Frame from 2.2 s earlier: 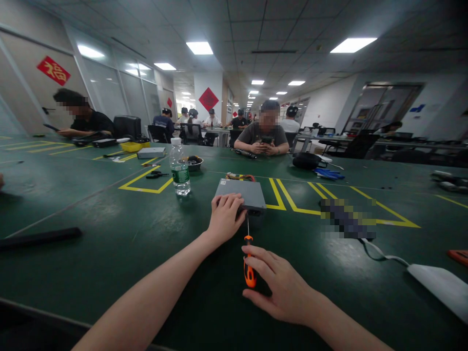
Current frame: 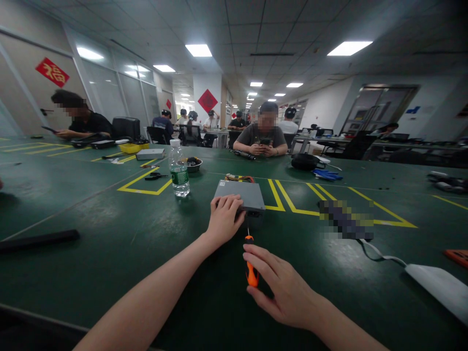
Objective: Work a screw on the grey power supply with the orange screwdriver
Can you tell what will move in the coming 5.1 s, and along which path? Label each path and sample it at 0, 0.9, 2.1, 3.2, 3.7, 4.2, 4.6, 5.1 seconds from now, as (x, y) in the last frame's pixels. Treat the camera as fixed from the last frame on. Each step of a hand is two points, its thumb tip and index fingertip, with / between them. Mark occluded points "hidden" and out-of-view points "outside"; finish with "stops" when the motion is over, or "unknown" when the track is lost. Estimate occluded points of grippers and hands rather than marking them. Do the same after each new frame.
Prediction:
orange and black screwdriver: (251, 260) (252, 260) (272, 261) (271, 260) (272, 261) (273, 260) (266, 261) (267, 261)
right hand: (253, 286)/(244, 259) (249, 285)/(245, 260) (275, 279)/(263, 265) (271, 289)/(260, 261) (276, 286)/(264, 256) (274, 288)/(269, 259) (266, 287)/(260, 266) (268, 287)/(258, 269)

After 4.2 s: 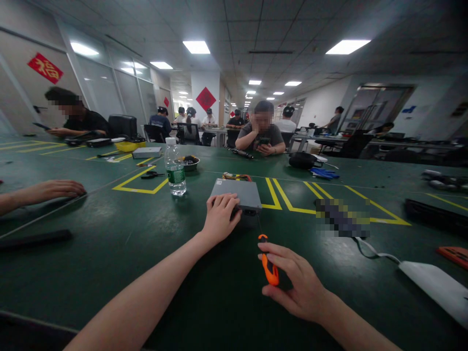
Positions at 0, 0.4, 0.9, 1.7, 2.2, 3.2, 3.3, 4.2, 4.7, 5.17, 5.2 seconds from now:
orange and black screwdriver: (268, 259) (261, 260) (262, 261) (263, 262) (261, 263) (262, 262) (262, 261) (251, 260) (247, 260) (250, 255) (249, 256)
right hand: (268, 287)/(264, 259) (260, 287)/(254, 266) (262, 286)/(253, 268) (265, 286)/(259, 264) (256, 290)/(260, 272) (259, 284)/(256, 270) (261, 283)/(257, 268) (255, 287)/(241, 266) (250, 287)/(237, 264) (251, 281)/(248, 258) (252, 281)/(247, 257)

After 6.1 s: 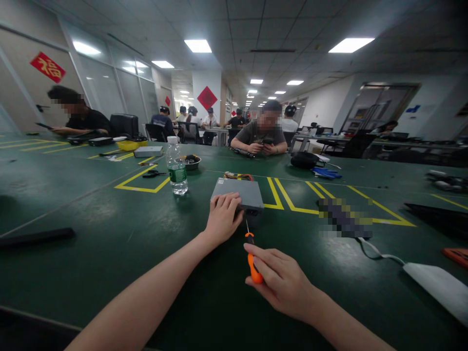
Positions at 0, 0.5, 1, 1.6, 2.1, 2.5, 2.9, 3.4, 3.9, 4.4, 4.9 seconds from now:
orange and black screwdriver: (253, 257) (252, 258) (251, 258) (252, 257) (253, 258) (252, 259) (266, 259) (274, 258) (278, 256) (267, 259) (269, 260)
right hand: (253, 279)/(250, 267) (252, 282)/(247, 265) (250, 284)/(246, 266) (254, 283)/(249, 259) (252, 284)/(250, 261) (249, 286)/(245, 264) (268, 281)/(257, 257) (275, 276)/(265, 256) (280, 271)/(267, 253) (267, 285)/(258, 260) (269, 283)/(258, 259)

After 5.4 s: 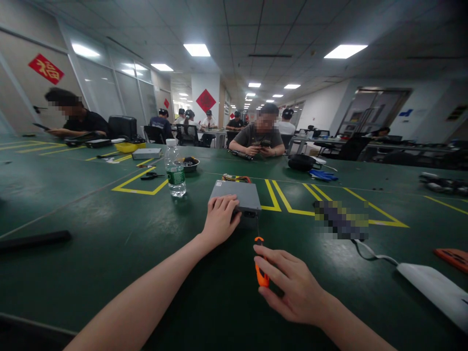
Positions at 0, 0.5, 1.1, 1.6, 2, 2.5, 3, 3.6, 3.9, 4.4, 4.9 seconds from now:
right hand: (264, 288)/(255, 262) (257, 289)/(255, 268) (258, 290)/(257, 267) (257, 287)/(254, 263) (262, 284)/(249, 262) (266, 283)/(260, 259) (262, 283)/(262, 263) (263, 285)/(260, 257) (258, 281)/(259, 261) (258, 287)/(256, 267) (253, 282)/(249, 264)

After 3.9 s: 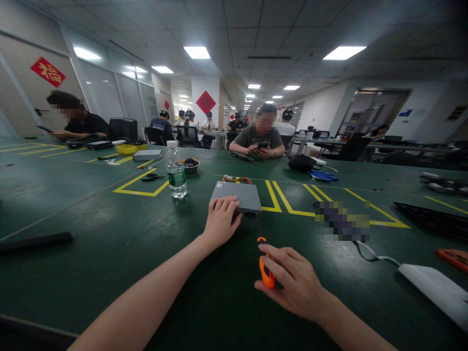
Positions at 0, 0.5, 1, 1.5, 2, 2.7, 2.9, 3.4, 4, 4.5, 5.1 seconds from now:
orange and black screwdriver: (265, 262) (261, 264) (255, 263) (258, 259) (250, 262) (252, 261) (250, 261) (254, 266) (265, 272) (256, 277) (256, 276)
left hand: (240, 215)/(241, 206) (240, 215)/(241, 206) (240, 215)/(241, 206) (239, 214)/(241, 206) (239, 216)/(242, 204) (242, 219)/(247, 217) (240, 217)/(245, 204) (239, 218)/(247, 208) (243, 224)/(250, 214) unknown
right hand: (259, 282)/(259, 262) (259, 288)/(257, 268) (254, 283)/(250, 265) (258, 279)/(251, 262) (250, 291)/(244, 266) (253, 276)/(250, 271) (255, 280)/(246, 263) (253, 280)/(250, 268) (256, 278)/(258, 285) (248, 293)/(249, 278) (248, 301)/(250, 281)

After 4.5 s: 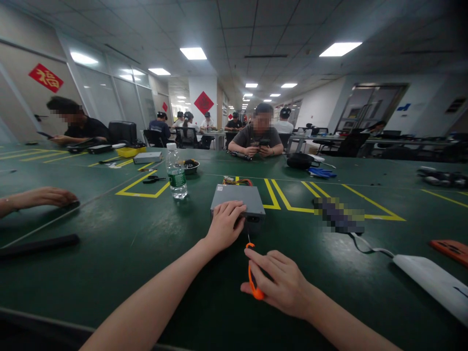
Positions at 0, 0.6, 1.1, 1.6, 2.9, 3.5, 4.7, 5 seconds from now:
right hand: (248, 285)/(249, 271) (247, 292)/(249, 274) (248, 293)/(252, 282) (249, 296)/(252, 284) (250, 300)/(240, 278) (249, 299)/(243, 279) (250, 299)/(250, 279) (251, 300)/(240, 278)

